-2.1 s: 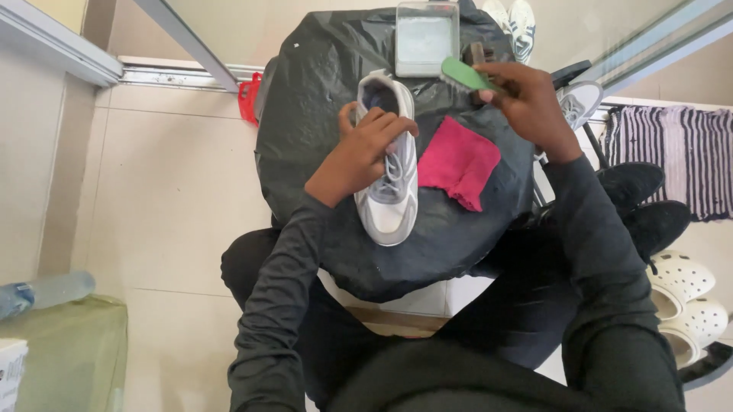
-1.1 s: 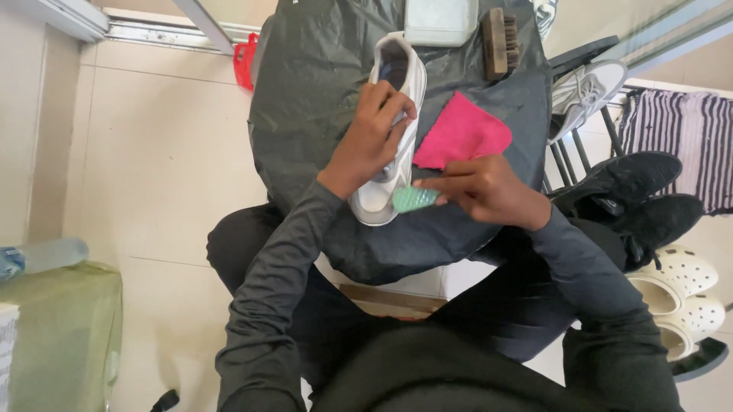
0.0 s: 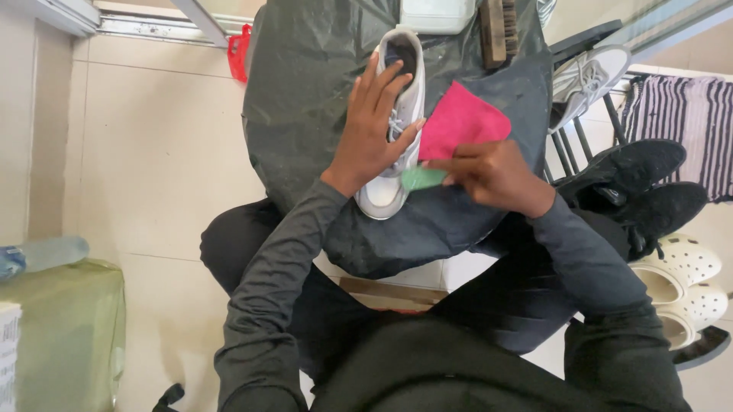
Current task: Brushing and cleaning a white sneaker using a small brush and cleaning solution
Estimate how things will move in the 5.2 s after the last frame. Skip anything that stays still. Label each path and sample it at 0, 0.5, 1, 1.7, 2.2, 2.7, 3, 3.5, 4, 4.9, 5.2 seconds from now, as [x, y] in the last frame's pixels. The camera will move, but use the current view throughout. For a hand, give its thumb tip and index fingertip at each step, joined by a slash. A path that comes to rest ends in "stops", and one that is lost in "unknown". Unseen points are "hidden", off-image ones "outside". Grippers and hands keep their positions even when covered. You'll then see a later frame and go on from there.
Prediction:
small green brush: [432, 176] [421, 198] [434, 179] [430, 183] [423, 192] [424, 184] [421, 199] [430, 180] [408, 213] [399, 212] [396, 219]
left hand: [421, 121]/[411, 80] [416, 116]/[412, 88] [416, 114]/[411, 90] [417, 115]/[410, 94] [417, 115]/[409, 98] stops
right hand: [447, 172]/[425, 162] [437, 192]/[413, 184] [452, 172]/[428, 165] [445, 180]/[422, 168] [439, 191]/[416, 179] [442, 182]/[418, 170] [436, 195]/[410, 183] [446, 177]/[423, 167] [423, 206]/[397, 199] [417, 207]/[390, 199] [419, 211]/[386, 206]

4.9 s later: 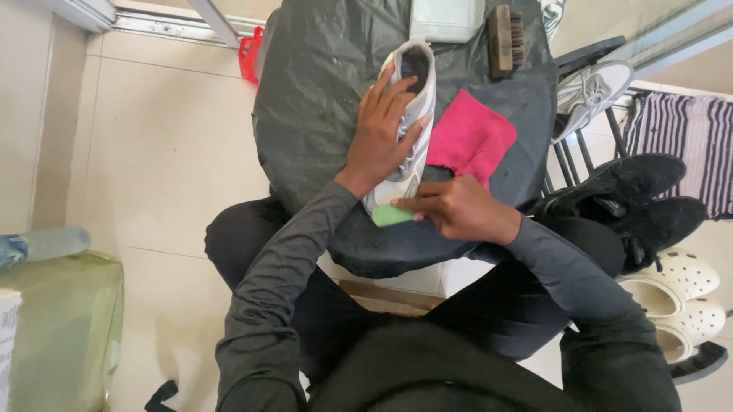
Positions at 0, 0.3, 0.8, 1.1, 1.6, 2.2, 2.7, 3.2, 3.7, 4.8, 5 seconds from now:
small green brush: [402, 213] [399, 220] [403, 210] [403, 205] [406, 195] [404, 204] [404, 204] [407, 219] [486, 23] [457, 136] [443, 169]
left hand: [425, 118]/[417, 105] [424, 119]/[418, 106] [423, 118]/[417, 104] [425, 118]/[417, 104] [424, 118]/[417, 104] [425, 119]/[418, 105] [426, 118]/[418, 104] [426, 117]/[419, 102] [426, 118]/[418, 102] [413, 107]/[413, 102] [412, 105]/[413, 103]
right hand: [420, 209]/[394, 200] [422, 213]/[390, 206] [422, 205]/[397, 196] [421, 203]/[399, 191] [429, 192]/[402, 182] [422, 203]/[398, 189] [427, 198]/[399, 193] [424, 215]/[398, 207] [496, 36]/[496, 6] [465, 147]/[458, 123] [449, 177]/[439, 158]

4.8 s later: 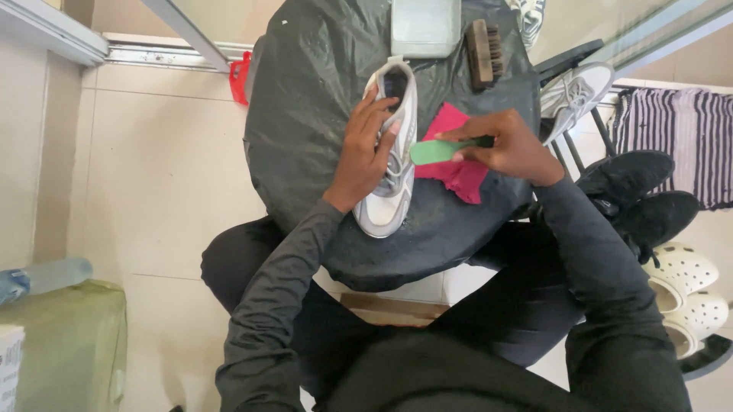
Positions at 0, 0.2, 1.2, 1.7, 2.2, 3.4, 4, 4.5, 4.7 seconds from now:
small green brush: [442, 150] [431, 183] [425, 162] [429, 176] [430, 183] [435, 132] [435, 13] [452, 49] [440, 132]
left hand: [397, 124]/[397, 120] [395, 123]/[396, 120] [392, 121]/[395, 124] [395, 122]/[396, 122] [394, 122]/[397, 121] [390, 120]/[389, 134] [389, 123]/[395, 127] [386, 122]/[396, 114] [386, 120]/[389, 130]
right hand: [451, 160]/[442, 137] [438, 190]/[426, 172] [434, 170]/[427, 154] [439, 181]/[430, 167] [438, 190]/[429, 174] [447, 137]/[446, 117] [440, 15]/[455, 18] [462, 61]/[457, 32] [449, 142]/[440, 118]

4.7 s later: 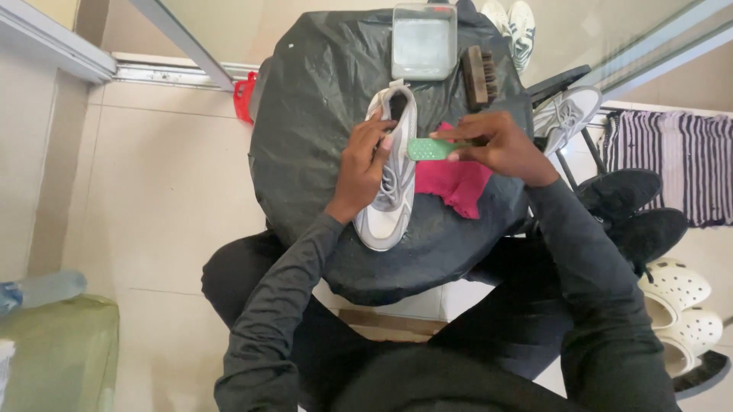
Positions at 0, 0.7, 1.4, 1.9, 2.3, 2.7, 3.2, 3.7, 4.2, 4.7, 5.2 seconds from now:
small green brush: [439, 149] [433, 129] [428, 162] [435, 118] [425, 135] [422, 156] [425, 143] [425, 150] [427, 175] [432, 152] [470, 71]
left hand: [388, 137]/[390, 146] [386, 134]/[391, 146] [387, 136]/[391, 151] [387, 136]/[388, 150] [387, 136]/[389, 150] [387, 137]/[390, 151] [385, 135]/[393, 145] [386, 136]/[393, 144] [386, 136]/[393, 144] [382, 136]/[391, 136] [386, 139]/[396, 130]
right hand: [447, 159]/[439, 136] [438, 141]/[432, 118] [434, 171]/[426, 153] [439, 131]/[436, 106] [431, 147]/[425, 125] [430, 159]/[422, 138] [433, 152]/[427, 132] [434, 156]/[428, 139] [430, 184]/[425, 167] [438, 160]/[436, 143] [482, 83]/[484, 62]

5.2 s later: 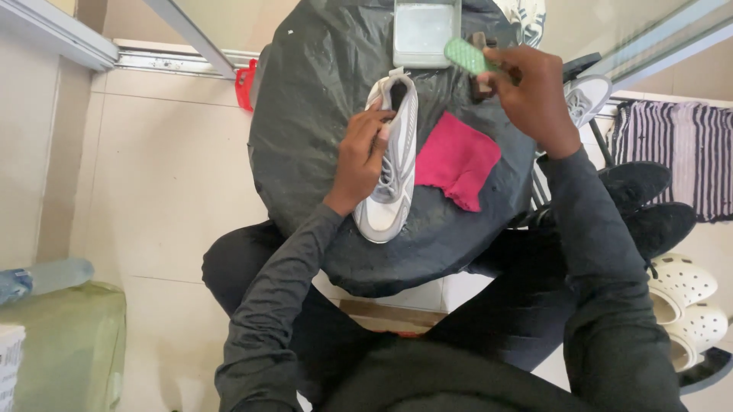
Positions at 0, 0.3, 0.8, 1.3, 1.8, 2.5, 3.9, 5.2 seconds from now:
small green brush: [473, 59] [440, 18] [437, 20] [453, 28] [433, 138] [422, 163] [419, 168] [425, 149]
left hand: [385, 130]/[396, 121] [401, 140]/[388, 141] [414, 148]/[391, 138] [396, 138]/[379, 145] [387, 135]/[382, 127] [386, 137]/[380, 116] [383, 134]/[380, 112] [386, 135]/[382, 133]
right hand: [485, 73]/[488, 50] [445, 26]/[459, 34] [450, 32]/[447, 13] [460, 43]/[461, 16] [440, 149]/[433, 126] [431, 168]/[422, 155] [432, 174]/[419, 158] [433, 157]/[422, 137]

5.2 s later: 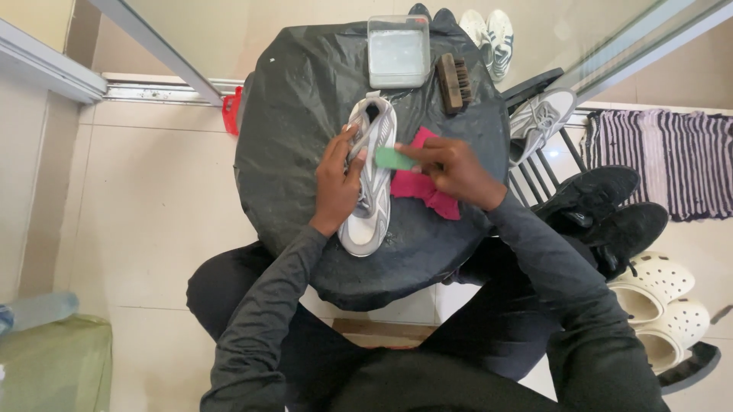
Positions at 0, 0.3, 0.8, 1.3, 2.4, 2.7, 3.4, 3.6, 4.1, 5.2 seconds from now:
small green brush: [402, 161] [405, 157] [407, 150] [405, 163] [401, 185] [402, 180] [395, 192] [407, 153] [397, 183] [403, 174]
right hand: [410, 169]/[398, 150] [413, 164]/[399, 146] [414, 159]/[402, 142] [413, 171]/[400, 154] [402, 198]/[390, 177] [402, 193]/[391, 171] [398, 205]/[383, 184] [408, 165]/[398, 139] [397, 196]/[387, 175] [403, 190]/[391, 166]

